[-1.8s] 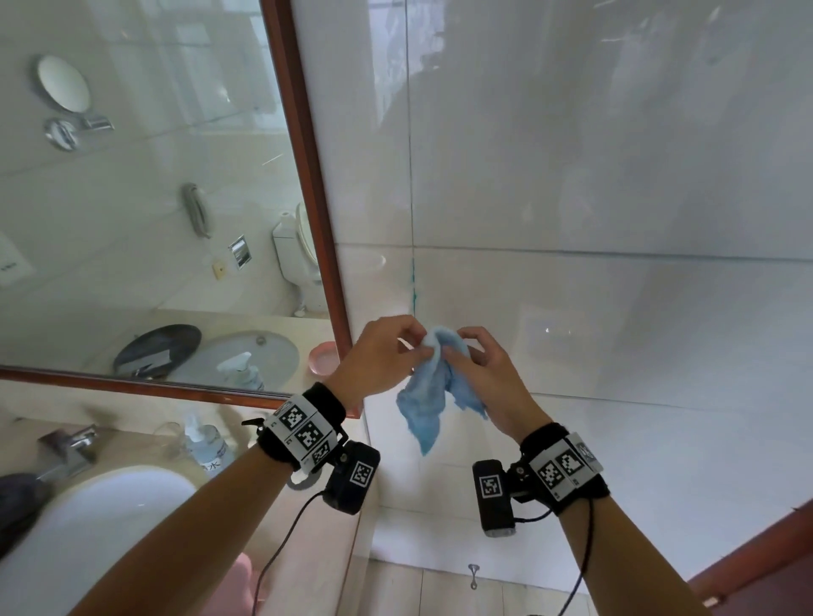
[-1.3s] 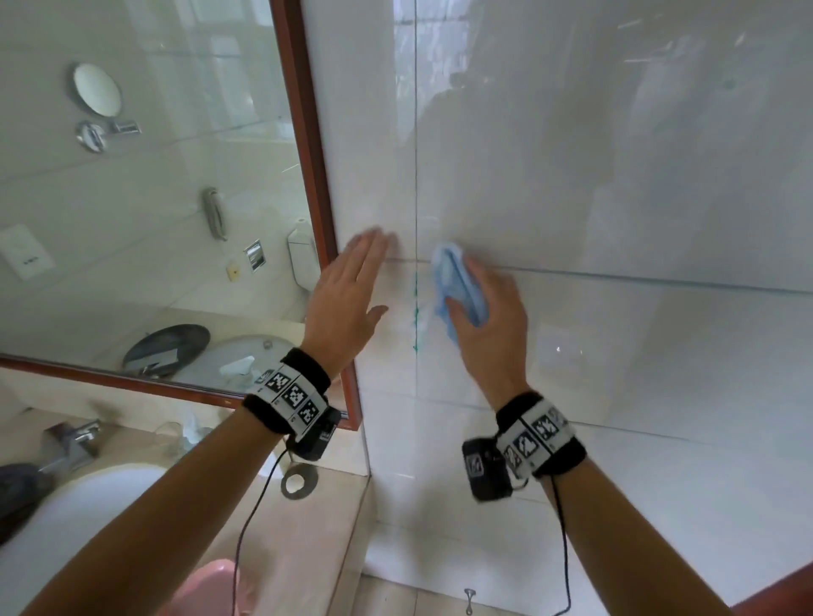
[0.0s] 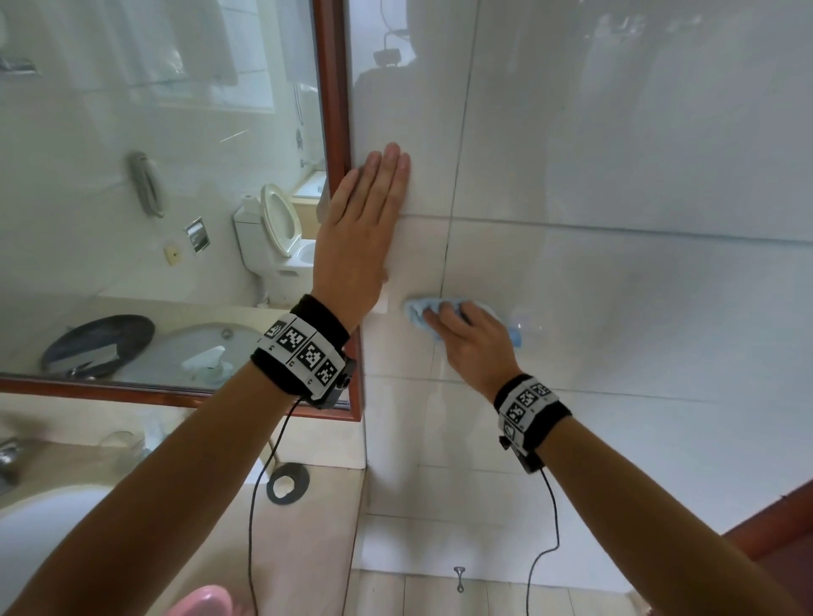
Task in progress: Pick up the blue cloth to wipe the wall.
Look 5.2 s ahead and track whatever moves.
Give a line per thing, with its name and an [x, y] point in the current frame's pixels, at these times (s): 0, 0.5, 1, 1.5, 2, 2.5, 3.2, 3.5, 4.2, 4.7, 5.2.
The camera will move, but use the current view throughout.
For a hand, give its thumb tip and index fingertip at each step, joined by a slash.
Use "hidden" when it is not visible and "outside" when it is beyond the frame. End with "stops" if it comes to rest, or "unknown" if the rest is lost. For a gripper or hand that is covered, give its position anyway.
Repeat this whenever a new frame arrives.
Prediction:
light blue cloth: [451, 315] [459, 181] [444, 214] [431, 281] [440, 258] [443, 245] [455, 215] [447, 232] [459, 196] [443, 234] [583, 57]
left hand: [371, 250]/[394, 163] [368, 244]/[394, 161] [375, 264]/[392, 162] [379, 269]/[391, 162] [372, 258]/[390, 163] [368, 241]/[393, 163] [374, 266]/[395, 168] [384, 254]/[396, 169] [377, 246]/[398, 167] [384, 236]/[398, 163] [454, 187]/[447, 71]
right hand: [455, 320]/[434, 305] [474, 187]/[470, 164] [460, 228]/[453, 204] [457, 289]/[434, 274] [469, 272]/[453, 253] [476, 250]/[461, 231] [476, 237]/[466, 215] [473, 240]/[464, 225] [479, 210]/[469, 192] [465, 242]/[457, 226] [595, 88]/[598, 50]

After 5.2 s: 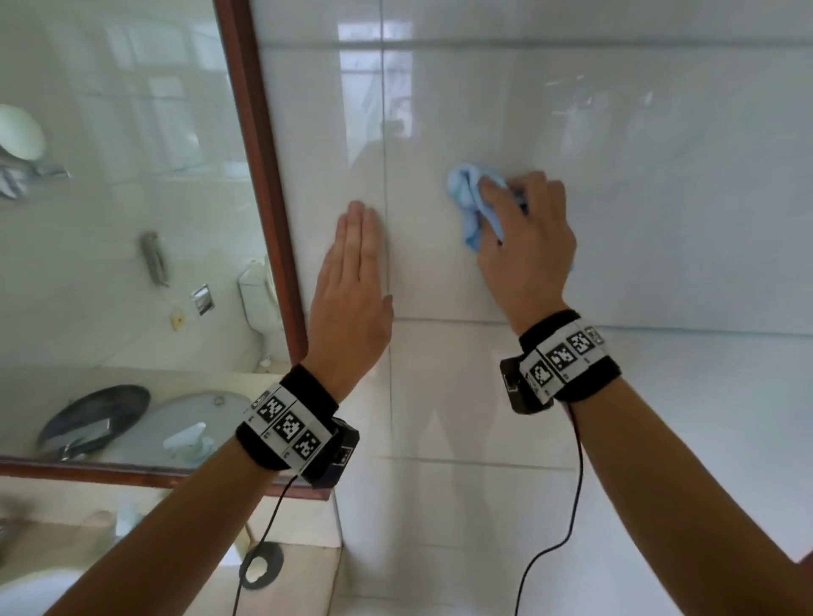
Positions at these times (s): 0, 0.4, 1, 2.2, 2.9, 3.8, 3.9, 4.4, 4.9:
light blue cloth: [475, 198] outside outside [464, 24] [630, 32] outside outside [769, 61] outside
left hand: [383, 297]/[361, 216] [471, 203]/[414, 65] [375, 13]/outside [322, 41]/outside [478, 59]/outside [653, 131]/[660, 98] [650, 131]/[658, 101] [656, 121]/[669, 75] outside
right hand: [488, 220]/[486, 193] outside outside [494, 34]/[470, 27] [668, 59]/[647, 27] outside outside [794, 78]/[788, 37] outside

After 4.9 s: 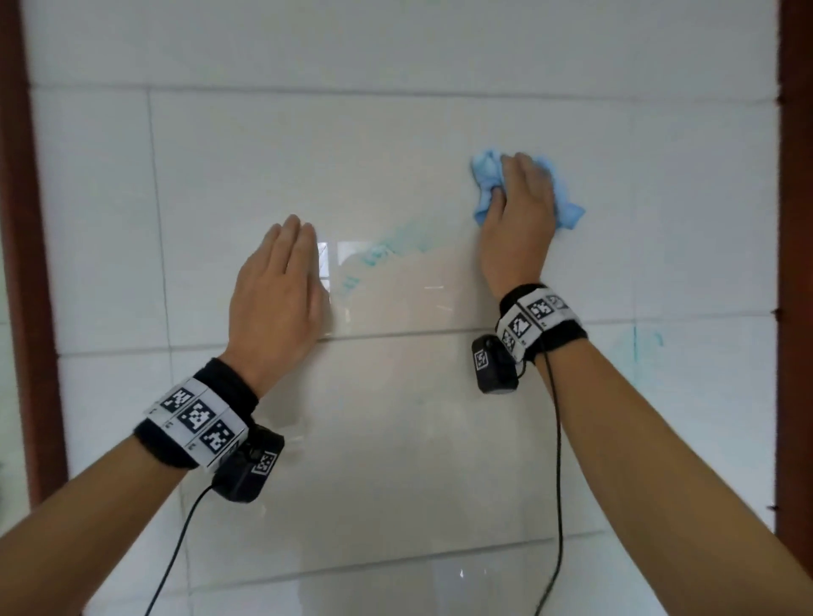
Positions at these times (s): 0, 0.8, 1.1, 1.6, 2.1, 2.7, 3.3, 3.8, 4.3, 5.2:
light blue cloth: [502, 183] [389, 245] [420, 193] [368, 264] [339, 311] [392, 233] [409, 207] [396, 210] [404, 215] [426, 267]
left hand: [307, 274]/[300, 232] [280, 278]/[289, 227] [274, 279]/[282, 226] [267, 285]/[285, 229] [257, 303]/[282, 240] [263, 326]/[285, 261] [276, 331]/[295, 264] [286, 329]/[303, 262] [301, 322]/[312, 259] [379, 327]/[328, 264]
right hand: [504, 193]/[503, 168] [401, 262]/[394, 227] [434, 204]/[418, 173] [386, 270]/[368, 250] [358, 312]/[348, 301] [403, 230]/[399, 221] [423, 210]/[420, 199] [398, 212]/[397, 205] [409, 214]/[403, 212] [441, 275]/[431, 256]

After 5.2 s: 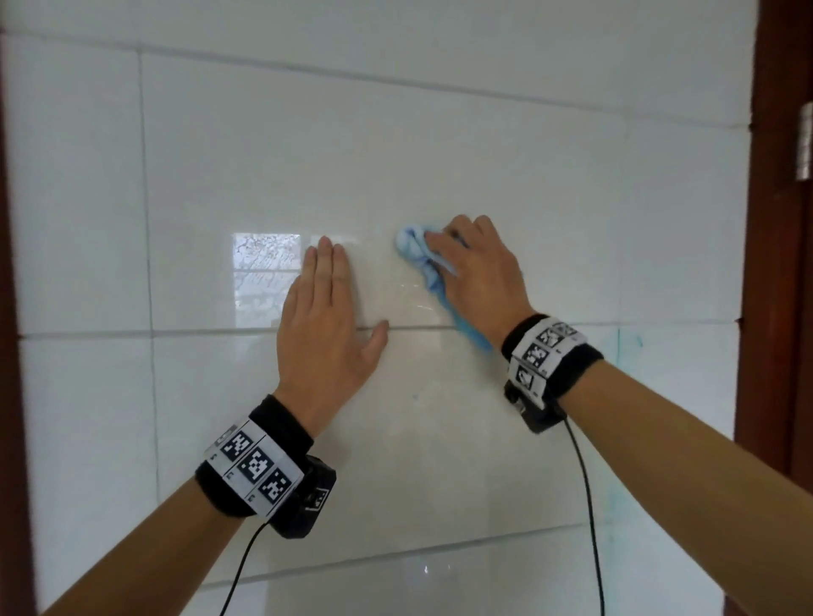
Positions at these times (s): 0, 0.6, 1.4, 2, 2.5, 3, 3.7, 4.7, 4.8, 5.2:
light blue cloth: [428, 260] [381, 267] [504, 154] [504, 186] [578, 349] [584, 448] [493, 503] [448, 388] [461, 369] [395, 423]
left hand: [379, 319]/[330, 251] [400, 334]/[323, 253] [397, 339]/[335, 255] [422, 352]/[375, 274] [579, 417]/[508, 345] [571, 478]/[558, 444] [485, 446]/[479, 448] [395, 403]/[368, 302] [389, 411]/[368, 303] [344, 428]/[358, 310]
right hand: [443, 269]/[434, 250] [416, 291]/[400, 270] [521, 161]/[515, 153] [521, 192]/[513, 179] [567, 311]/[570, 270] [588, 410]/[578, 382] [500, 491]/[487, 456] [465, 401]/[445, 386] [477, 381]/[461, 365] [405, 437]/[394, 424]

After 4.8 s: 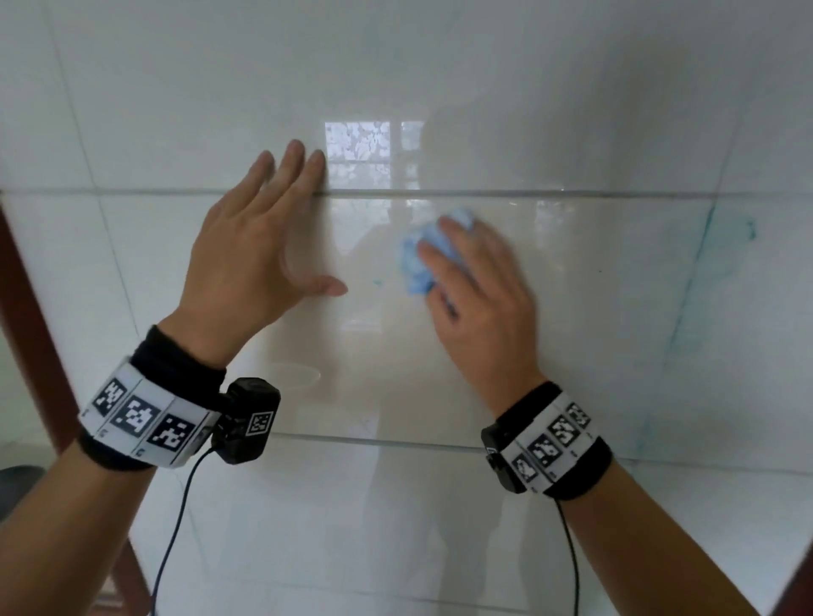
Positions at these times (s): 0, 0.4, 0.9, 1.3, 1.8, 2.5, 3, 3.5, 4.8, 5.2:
light blue cloth: [429, 251] [351, 311] [348, 316] [490, 166] [499, 229] [780, 122] [667, 261] [703, 227] [686, 281] [755, 195]
left hand: [342, 296]/[308, 157] [298, 310]/[298, 167] [310, 305]/[272, 153] [311, 307]/[276, 153] [382, 317]/[356, 178] [563, 273]/[574, 128] [563, 214]/[572, 148] [581, 236]/[618, 159] [595, 252]/[631, 167] [594, 255]/[633, 171]
right hand: [449, 268]/[432, 247] [361, 328]/[349, 312] [358, 330]/[344, 321] [498, 193]/[492, 162] [512, 252]/[507, 204] [787, 119]/[787, 79] [687, 280]/[676, 252] [721, 243]/[720, 208] [713, 292]/[703, 272] [770, 198]/[764, 177]

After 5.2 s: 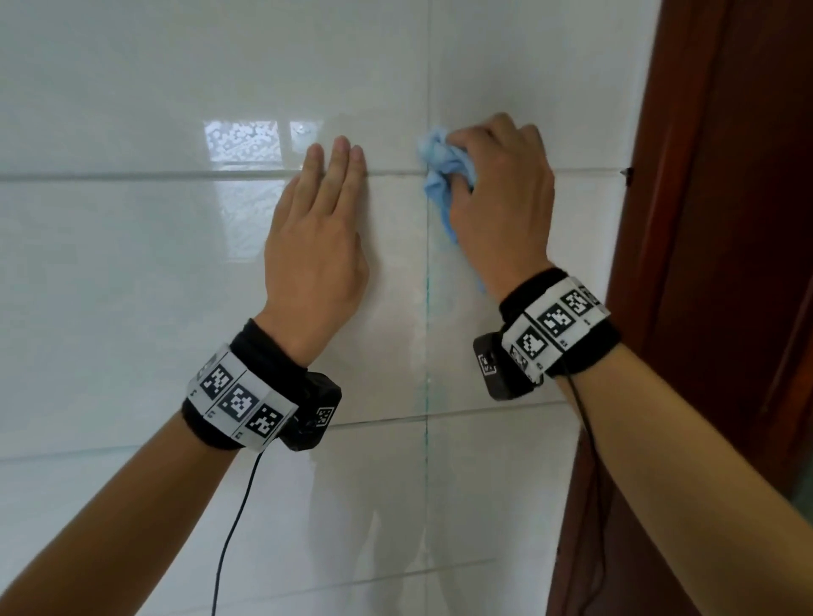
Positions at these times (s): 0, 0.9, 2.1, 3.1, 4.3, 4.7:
light blue cloth: [447, 170] [429, 204] [410, 324] [431, 228] [409, 296] [415, 395]
left hand: [331, 230]/[348, 151] [391, 257]/[352, 152] [342, 319]/[347, 165] [342, 319]/[344, 170] [344, 318]/[341, 177] [364, 381]/[371, 239]
right hand: [454, 172]/[453, 156] [449, 217]/[440, 188] [426, 322]/[410, 314] [447, 232]/[437, 212] [433, 294]/[418, 280] [441, 403]/[416, 387]

